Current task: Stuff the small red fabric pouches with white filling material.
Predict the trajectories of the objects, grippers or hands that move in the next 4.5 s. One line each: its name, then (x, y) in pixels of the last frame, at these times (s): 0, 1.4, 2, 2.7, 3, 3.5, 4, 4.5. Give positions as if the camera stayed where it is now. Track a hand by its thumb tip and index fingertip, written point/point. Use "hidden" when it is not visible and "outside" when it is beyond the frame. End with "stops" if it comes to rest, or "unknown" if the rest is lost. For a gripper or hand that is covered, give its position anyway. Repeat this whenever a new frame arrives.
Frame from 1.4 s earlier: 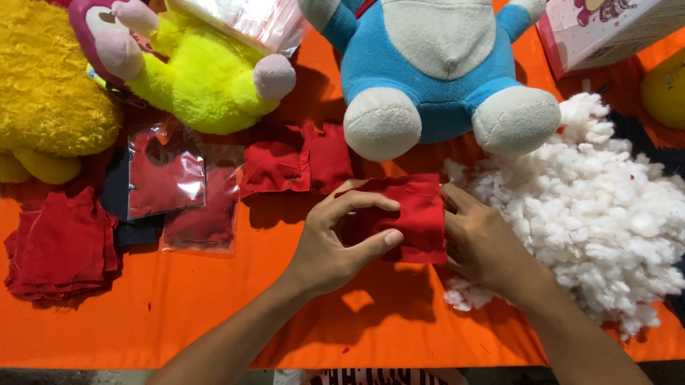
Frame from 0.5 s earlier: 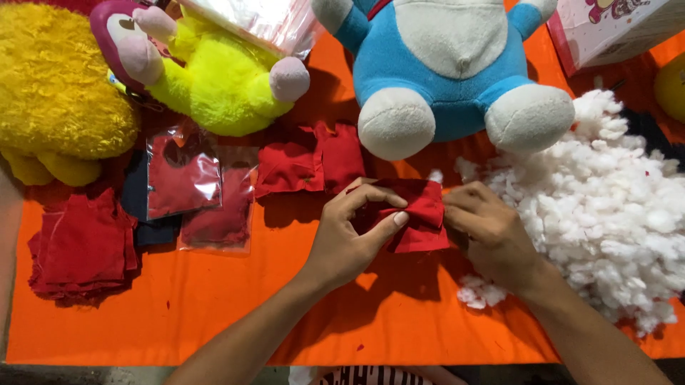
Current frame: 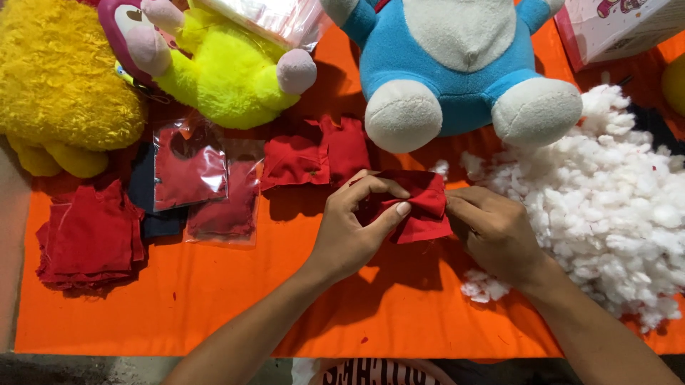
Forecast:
left hand: (407, 205)/(407, 197) (407, 206)/(411, 196) (402, 202)/(409, 189) (394, 197)/(406, 185) (404, 209)/(405, 183) (400, 200)/(403, 185) (404, 212)/(407, 189) (407, 213)/(407, 191)
right hand: (449, 198)/(433, 201) (453, 214)/(454, 202) (461, 209)/(463, 205) (469, 209)/(472, 201) (466, 217)/(460, 208) (469, 212)/(470, 209) (470, 220)/(471, 210) (461, 218)/(458, 213)

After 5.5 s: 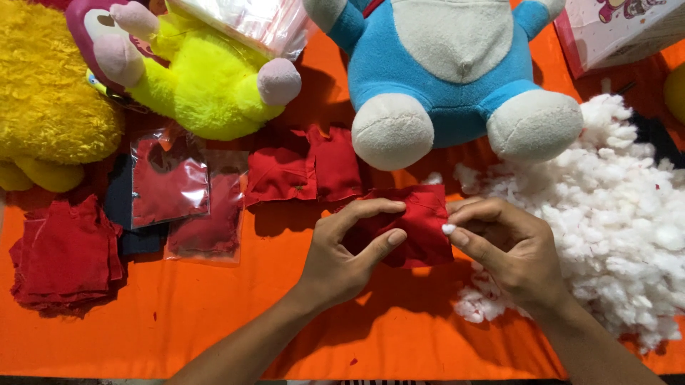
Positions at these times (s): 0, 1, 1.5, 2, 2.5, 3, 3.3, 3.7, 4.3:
small red fabric pouch: (410, 226) (429, 239) (441, 249) (437, 245) (427, 242) (410, 218) (430, 233) (436, 235) (434, 230)
left hand: (402, 232)/(400, 206) (404, 235)/(415, 217) (422, 257)/(429, 241) (417, 253)/(424, 235) (408, 240)/(415, 224) (387, 217)/(393, 204) (407, 242)/(414, 221) (411, 240)/(418, 220) (412, 240)/(419, 215)
right hand: (452, 234)/(450, 225) (439, 242)/(431, 214) (444, 250)/(452, 237) (442, 250)/(448, 240) (437, 242)/(446, 240) (455, 250)/(450, 220) (434, 273)/(425, 257) (438, 259)/(429, 235) (432, 255)/(423, 233)

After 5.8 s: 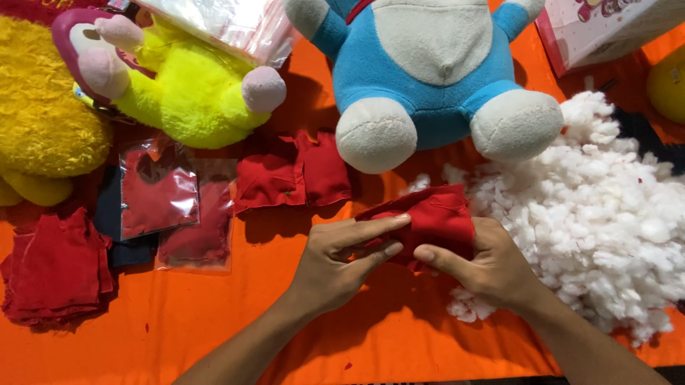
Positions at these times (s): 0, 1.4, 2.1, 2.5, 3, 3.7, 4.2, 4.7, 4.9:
small red fabric pouch: (424, 226) (420, 224) (421, 229) (422, 230) (421, 229) (398, 232) (390, 229) (380, 225) (372, 224)
left hand: (401, 249)/(404, 218) (393, 249)/(398, 215) (397, 247)/(402, 215) (395, 245)/(404, 213) (399, 243)/(410, 205) (397, 248)/(397, 221) (386, 235)/(382, 224) (372, 227)/(374, 218) (359, 222)/(358, 220)
right hand: (418, 254)/(412, 247) (405, 259)/(405, 234) (408, 249)/(409, 252) (410, 248)/(412, 254) (412, 250)/(406, 254) (427, 243)/(419, 250) (468, 235)/(435, 200) (418, 221)/(423, 211) (433, 217)/(430, 206)

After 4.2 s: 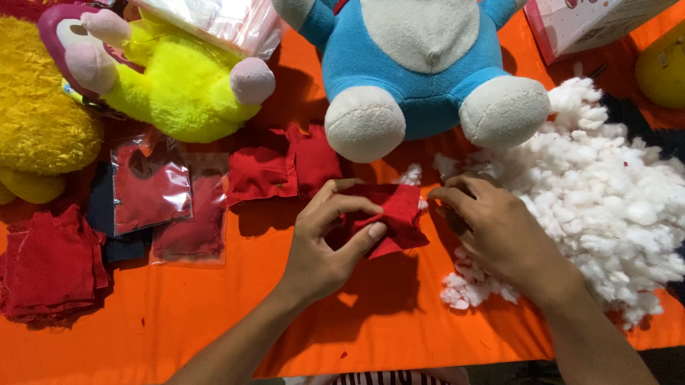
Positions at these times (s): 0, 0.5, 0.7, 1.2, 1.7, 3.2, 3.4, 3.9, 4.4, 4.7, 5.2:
small red fabric pouch: (385, 218) (375, 215) (366, 213) (388, 227) (389, 226) (400, 226) (401, 229) (408, 232) (409, 235) (408, 240) (415, 236)
left hand: (381, 224)/(377, 213) (367, 216)/(369, 208) (354, 212)/(352, 210) (377, 227)/(371, 226) (382, 226)/(378, 218) (401, 246)/(390, 214) (403, 249)/(399, 213) (406, 249)/(400, 221) (408, 258)/(400, 215) (395, 259)/(401, 222) (400, 255)/(406, 224)
right hand: (463, 224)/(431, 191) (414, 211)/(418, 201) (428, 207)/(425, 196) (424, 208)/(424, 183) (440, 210)/(436, 194) (414, 244)/(417, 215) (427, 231)/(420, 215) (431, 233)/(435, 207) (430, 242)/(428, 215) (423, 257)/(421, 243) (430, 250)/(428, 234)

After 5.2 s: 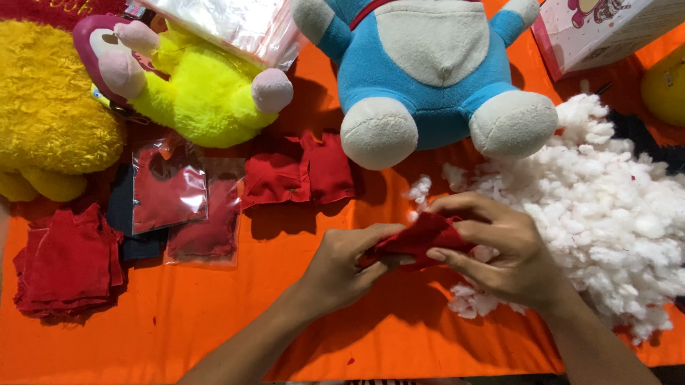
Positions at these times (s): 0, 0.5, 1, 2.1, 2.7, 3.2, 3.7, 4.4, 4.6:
small red fabric pouch: (418, 241) (421, 246) (421, 247) (407, 246) (403, 232) (401, 241) stops
left hand: (404, 259)/(410, 229) (399, 260)/(411, 234) (403, 261)/(412, 237) (394, 257)/(399, 236) (398, 247)/(396, 219) (402, 253)/(399, 220) (406, 258)/(407, 229) stops
right hand: (434, 254)/(432, 239) (430, 265)/(423, 240) (427, 264)/(420, 241) (419, 249)/(415, 223) (462, 215)/(462, 202) (438, 257)/(428, 230) (434, 252)/(434, 233) (424, 253)/(418, 241) (424, 257)/(417, 248)

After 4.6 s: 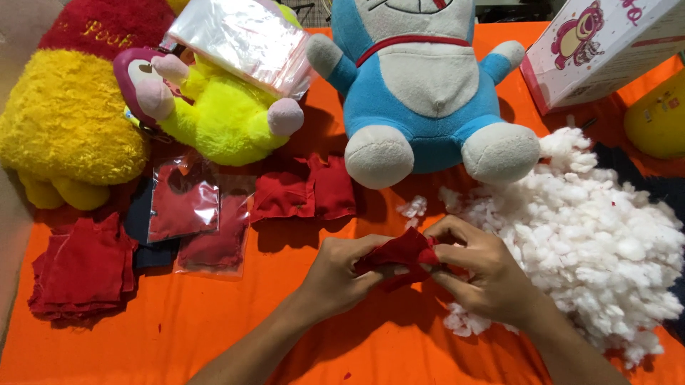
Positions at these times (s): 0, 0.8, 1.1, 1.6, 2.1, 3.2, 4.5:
small red fabric pouch: (399, 257) (406, 269) (408, 269) (403, 262) (402, 248) (404, 249) (398, 242)
wispy clump of white filling: (412, 210) (412, 210) (412, 210) (412, 210) (413, 215) (418, 219) (432, 197)
left hand: (402, 269)/(405, 244) (403, 278)/(412, 255) (397, 279)/(413, 254) (407, 277)/(411, 255) (401, 259)/(404, 242) (402, 261)/(404, 248) (401, 254)/(395, 229)
right hand: (422, 270)/(415, 261) (425, 282)/(430, 288) (438, 282)/(430, 280) (442, 273)/(425, 257) (433, 252)/(420, 221) (430, 251)/(426, 235) (460, 223)/(456, 197)

